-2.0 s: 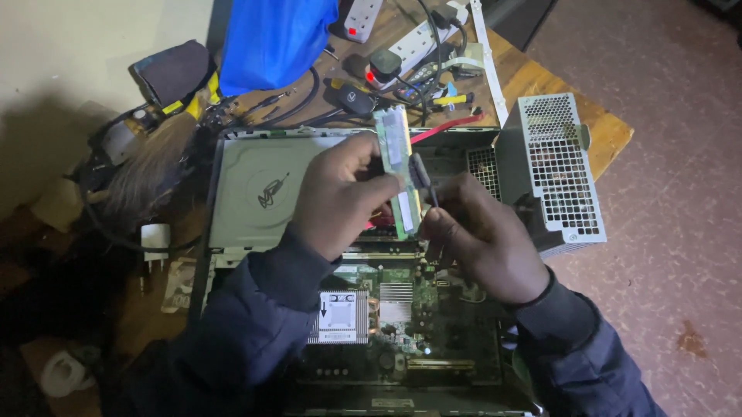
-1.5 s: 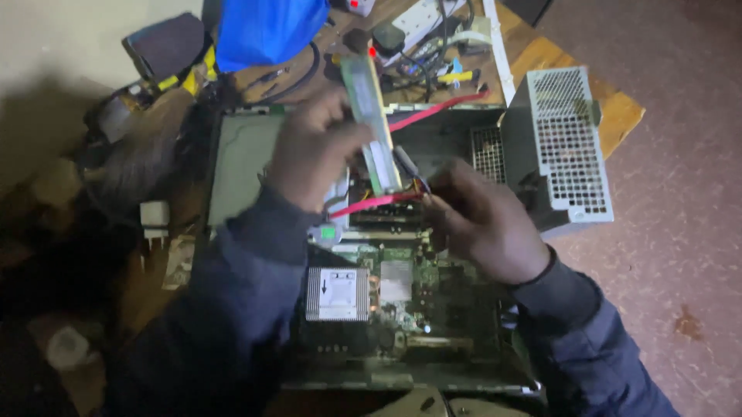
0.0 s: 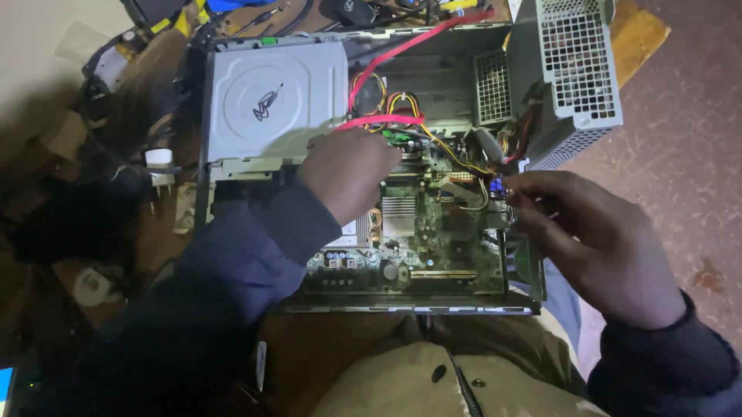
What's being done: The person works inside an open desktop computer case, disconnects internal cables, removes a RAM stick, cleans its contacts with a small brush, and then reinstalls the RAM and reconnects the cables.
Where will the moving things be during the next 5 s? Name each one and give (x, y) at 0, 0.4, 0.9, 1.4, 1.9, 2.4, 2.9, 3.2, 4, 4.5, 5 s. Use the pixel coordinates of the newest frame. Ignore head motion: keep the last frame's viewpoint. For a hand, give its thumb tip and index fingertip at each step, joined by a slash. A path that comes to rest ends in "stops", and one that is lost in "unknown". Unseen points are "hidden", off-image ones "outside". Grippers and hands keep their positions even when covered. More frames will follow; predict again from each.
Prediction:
green RAM stick: hidden hidden hidden hidden hidden (371, 157) (368, 160) (368, 159) (377, 162) (389, 160) (388, 160)
small dark brush: (511, 195) (670, 104) hidden hidden hidden hidden hidden hidden hidden hidden hidden
red SATA cable with black plug: (383, 119) (379, 113) (376, 109) (379, 111) (373, 117) (368, 93) (367, 93) (367, 93) (370, 83) (377, 86) (376, 86)
left hand: (352, 170)/(365, 183) (363, 164)/(374, 167) (370, 157)/(377, 158) (373, 173)/(374, 173) (375, 173)/(377, 175) (323, 112)/(341, 118) (335, 111)/(346, 106) (333, 111)/(345, 113) (363, 144)/(352, 172) (364, 164)/(371, 182) (361, 160)/(362, 177)
right hand: (520, 213)/(513, 190) (647, 113)/(674, 101) (487, 116)/(483, 90) (432, 159)/(417, 149) (423, 173)/(411, 161) (409, 171)/(414, 165) (412, 166)/(420, 166) (405, 165)/(416, 167) (409, 172)/(410, 168) (419, 173)/(412, 170) (416, 173)/(409, 168)

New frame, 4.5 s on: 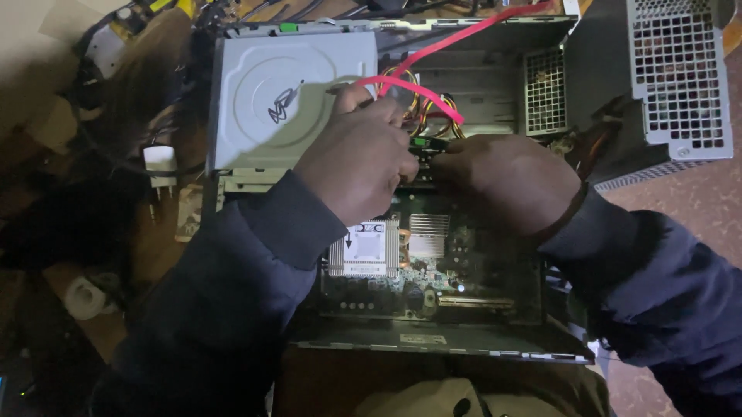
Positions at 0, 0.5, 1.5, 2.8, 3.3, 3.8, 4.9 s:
green RAM stick: (422, 174) (422, 174) (416, 182) (430, 146) (490, 208) (489, 140) (454, 128)
red SATA cable with black plug: (413, 88) (411, 88) (409, 84) (451, 121) (437, 162) (423, 203) (489, 120)
left hand: (393, 177)/(401, 200) (389, 172)/(391, 193) (383, 168)/(382, 197) (411, 137)/(444, 144) (465, 177)/(486, 191) (468, 154)/(461, 133) (441, 148)/(446, 105)
right hand: (455, 190)/(448, 186) (454, 191)/(446, 186) (472, 334)/(452, 293) (469, 354)/(450, 287) (471, 359)/(449, 293) (475, 355)/(451, 285) (482, 193)/(462, 176)

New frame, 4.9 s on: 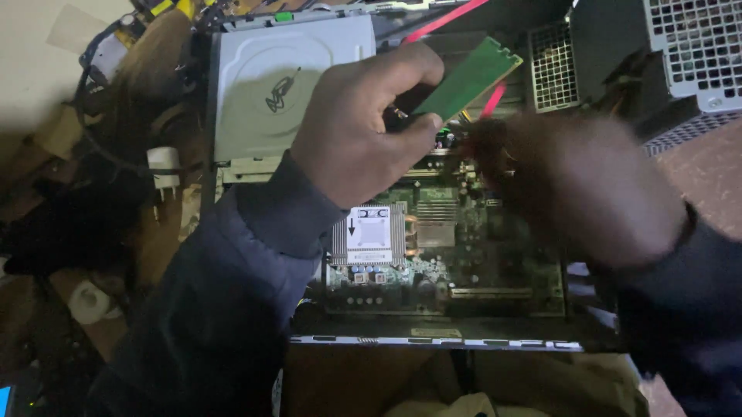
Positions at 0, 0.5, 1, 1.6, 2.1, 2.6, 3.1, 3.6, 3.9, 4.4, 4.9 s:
green RAM stick: (456, 94) (430, 157) (425, 166) (428, 166) (431, 168) (432, 168) (439, 166) (429, 168) stops
red SATA cable with black plug: (494, 100) (499, 60) (503, 101) stops
left hand: (442, 118)/(445, 69) (402, 155)/(396, 175) (384, 154)/(403, 178) (385, 153)/(395, 184) (390, 152)/(399, 184) (390, 152)/(403, 185) (406, 149)/(404, 184) (381, 156)/(389, 188) (388, 150)/(401, 180) (403, 153)/(418, 172) (419, 156)/(427, 165)
right hand: (491, 170)/(469, 155) (489, 134)/(459, 114) (481, 345)/(471, 279) (475, 323)/(495, 293) (479, 324)/(498, 294) (483, 333)/(479, 278) (489, 331)/(489, 288) (484, 330)/(479, 276) (483, 338)/(481, 277) (490, 315)/(481, 271) (484, 322)/(479, 276)

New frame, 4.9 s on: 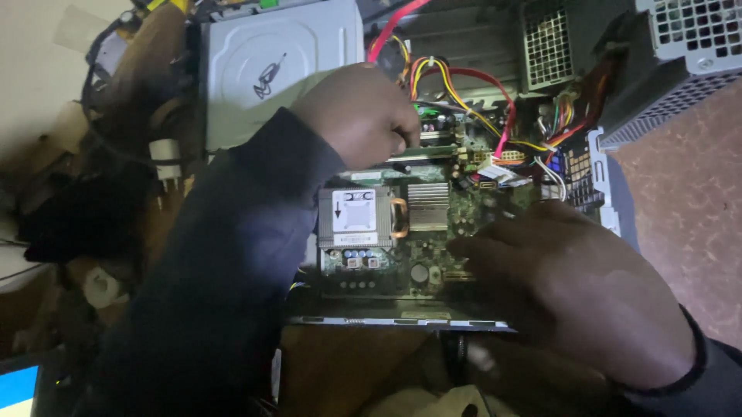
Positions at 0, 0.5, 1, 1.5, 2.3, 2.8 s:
left hand: (402, 139)/(412, 148) (403, 141)/(413, 153) (386, 141)/(384, 144) (391, 138)/(392, 158) (387, 143)/(389, 158) (391, 145)/(394, 161)
right hand: (458, 302)/(455, 256) (462, 304)/(452, 256) (465, 304)/(454, 262) (478, 326)/(475, 278) (472, 307)/(482, 280) (481, 327)/(475, 277)

